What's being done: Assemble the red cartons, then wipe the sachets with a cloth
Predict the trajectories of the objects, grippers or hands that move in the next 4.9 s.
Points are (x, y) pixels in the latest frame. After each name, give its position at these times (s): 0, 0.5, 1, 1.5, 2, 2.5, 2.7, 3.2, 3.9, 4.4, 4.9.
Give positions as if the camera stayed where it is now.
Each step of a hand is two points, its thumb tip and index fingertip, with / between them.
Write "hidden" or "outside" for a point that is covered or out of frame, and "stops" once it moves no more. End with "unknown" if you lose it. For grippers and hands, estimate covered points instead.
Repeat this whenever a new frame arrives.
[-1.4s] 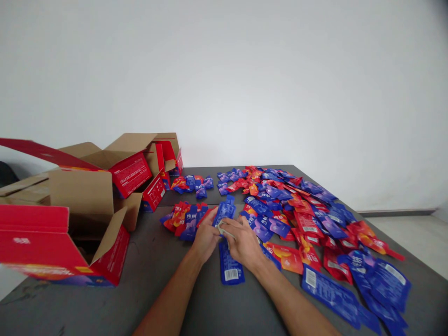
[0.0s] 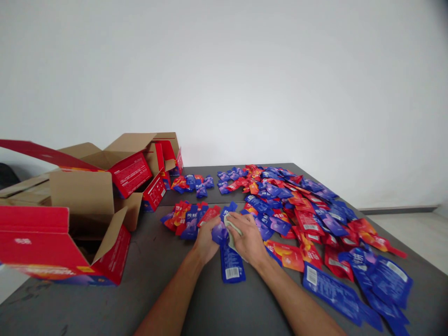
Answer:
pale green cloth: (232, 233) (224, 235) (243, 241) (245, 241) (245, 241) (230, 247) (226, 242) (226, 243) (236, 246) (230, 240) (231, 245)
blue sachet: (232, 261) (232, 261) (232, 261) (232, 261) (229, 238) (220, 224) (222, 227) (220, 226) (220, 223) (227, 220) (226, 217)
right hand: (232, 225)/(225, 219) (225, 234)/(215, 232) (237, 225)/(231, 221) (241, 223)/(236, 218) (241, 224)/(236, 219) (223, 239)/(216, 235) (223, 236)/(215, 234) (223, 240)/(215, 237) (228, 228)/(225, 221) (228, 229)/(220, 225) (226, 233)/(219, 234)

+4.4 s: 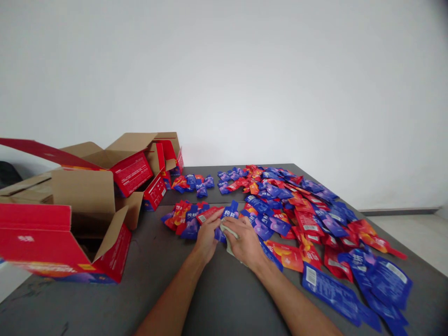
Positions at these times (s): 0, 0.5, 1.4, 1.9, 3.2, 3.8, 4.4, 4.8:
pale green cloth: (230, 240) (231, 245) (238, 248) (212, 236) (264, 233) (243, 241) (235, 224) (224, 227)
blue sachet: (227, 220) (226, 217) (226, 218) (204, 208) (195, 210) stops
small heap of red and blue sachets: (188, 219) (188, 219) (188, 219) (169, 211) (171, 208) stops
blue sachet: hidden hidden hidden hidden (249, 215) (230, 216) (229, 225) (223, 217)
left hand: (224, 219)/(225, 209) (223, 220)/(224, 207) (228, 233)/(231, 221) (205, 222)/(209, 213) (254, 226)/(250, 228) (226, 214)/(225, 210) (230, 236)/(235, 211) (223, 232)/(225, 206)
right hand: (228, 229)/(220, 224) (226, 233)/(219, 234) (233, 227)/(229, 229) (209, 219)/(206, 213) (262, 215)/(259, 213) (237, 227)/(231, 221) (238, 223)/(231, 214) (228, 235)/(215, 228)

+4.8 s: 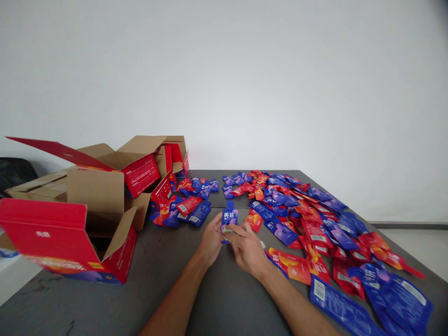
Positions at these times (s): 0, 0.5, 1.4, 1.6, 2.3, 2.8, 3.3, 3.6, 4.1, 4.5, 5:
pale green cloth: (230, 232) (243, 243) (247, 234) (242, 235) (251, 249) (250, 263) (254, 254) (250, 257) (242, 255) (249, 236) (236, 236)
blue sachet: (229, 222) (228, 226) (235, 234) (235, 232) (223, 220) (205, 226) stops
red sachet: (253, 220) (253, 220) (253, 220) (253, 220) (252, 220) (235, 226) (232, 227) (234, 227) (239, 221) (238, 232) (236, 220)
left hand: (228, 238)/(231, 211) (229, 226)/(227, 212) (234, 228)/(237, 219) (231, 225)/(235, 217) (224, 227)/(226, 215) (223, 225)/(225, 222) (228, 231)/(230, 221) (231, 230)/(230, 219) (231, 244)/(235, 221) (240, 247)/(243, 217) (234, 242)/(232, 209)
right hand: (233, 241)/(220, 234) (242, 228)/(237, 221) (248, 225)/(242, 217) (242, 229)/(235, 221) (245, 229)/(248, 217) (239, 244)/(234, 229) (245, 235)/(240, 234) (241, 237)/(236, 233) (232, 241)/(227, 234) (248, 224)/(242, 216) (238, 235)/(229, 230)

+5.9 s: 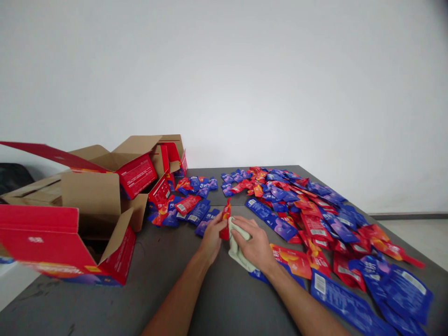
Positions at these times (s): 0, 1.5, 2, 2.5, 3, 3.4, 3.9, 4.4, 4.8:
pale green cloth: (239, 246) (249, 244) (271, 239) (273, 231) (272, 231) (262, 235) (252, 235) (242, 242) (244, 235)
red sachet: (225, 221) (226, 215) (216, 223) stops
blue sachet: (262, 273) (262, 273) (262, 273) (291, 277) (256, 239) (246, 232) (233, 217) (234, 224) (236, 230)
left hand: (229, 221)/(230, 211) (228, 222)/(232, 210) (247, 242)/(250, 232) (280, 292)/(287, 263) (249, 248)/(251, 234) (242, 243)/(244, 227) (229, 222)/(233, 219) (234, 239)/(236, 211) (235, 244)/(240, 213)
right hand: (234, 230)/(231, 221) (243, 227)/(238, 220) (266, 220)/(264, 215) (273, 213)/(272, 208) (273, 212)/(272, 207) (259, 217)/(258, 212) (250, 218)/(249, 211) (239, 230)/(231, 224) (244, 226)/(236, 218)

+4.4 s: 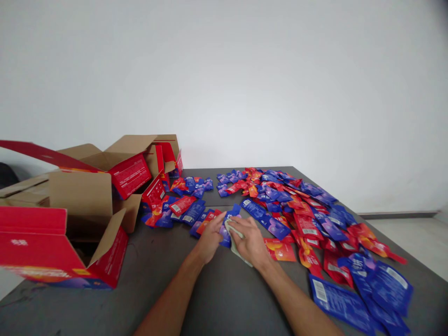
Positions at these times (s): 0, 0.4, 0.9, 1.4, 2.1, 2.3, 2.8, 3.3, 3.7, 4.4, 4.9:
pale green cloth: (236, 242) (238, 235) (232, 240) (237, 246) (226, 236) (242, 234) (226, 242) (259, 240) (265, 238) (251, 242) (247, 252)
blue sachet: (228, 224) (230, 230) (225, 216) (223, 223) (229, 221) (230, 231) (225, 220) (216, 213) (201, 221) stops
red sachet: (280, 250) (280, 250) (280, 250) (280, 250) (280, 250) (280, 250) (280, 250) (280, 250) (266, 251) (234, 233) (228, 234)
left hand: (228, 239)/(231, 211) (229, 243)/(235, 213) (224, 231)/(224, 207) (224, 222)/(221, 209) (222, 214)/(230, 212) (223, 214)/(234, 217) (221, 214)/(229, 213) (220, 222)/(223, 210) (240, 240)/(244, 231) (234, 238)/(232, 225) (226, 230)/(224, 223)
right hand: (233, 229)/(226, 224) (238, 225)/(231, 218) (231, 232)/(222, 226) (234, 226)/(230, 219) (227, 233)/(217, 229) (242, 220)/(237, 214) (223, 239)/(216, 240) (254, 221)/(256, 214) (263, 220)/(265, 217) (251, 223)/(251, 218) (242, 231)/(238, 228)

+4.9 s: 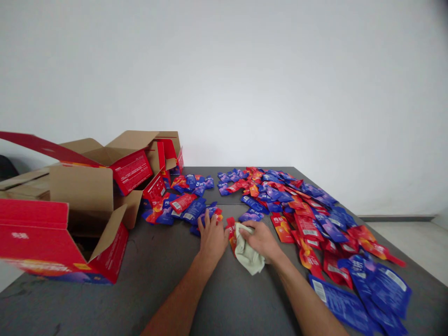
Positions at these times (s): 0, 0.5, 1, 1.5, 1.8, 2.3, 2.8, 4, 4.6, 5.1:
pale green cloth: (248, 251) (242, 241) (235, 250) (239, 239) (228, 240) (239, 246) (232, 244) (246, 246) (248, 260) (251, 251)
red sachet: (232, 232) (227, 222) (226, 219) (229, 231) (227, 220) (223, 223) (227, 222) (222, 212) (212, 216) (196, 218)
blue sachet: (251, 217) (251, 217) (251, 217) (251, 217) (251, 217) (251, 217) (251, 217) (253, 217) (231, 225) (227, 234)
left hand: (227, 229)/(225, 222) (227, 226)/(224, 213) (230, 227)/(227, 206) (231, 239)/(235, 210) (229, 231)/(227, 205) (223, 224)/(219, 207) (223, 214)/(226, 207) (225, 217)/(220, 203) (215, 225)/(217, 216) (219, 223)/(218, 219)
right hand: (243, 230)/(239, 227) (240, 220)/(239, 217) (229, 236)/(221, 229) (238, 228)/(229, 222) (228, 239)/(218, 238) (235, 228)/(231, 221) (229, 235)/(220, 230) (243, 227)/(246, 211) (237, 241)/(230, 232) (244, 231)/(239, 226)

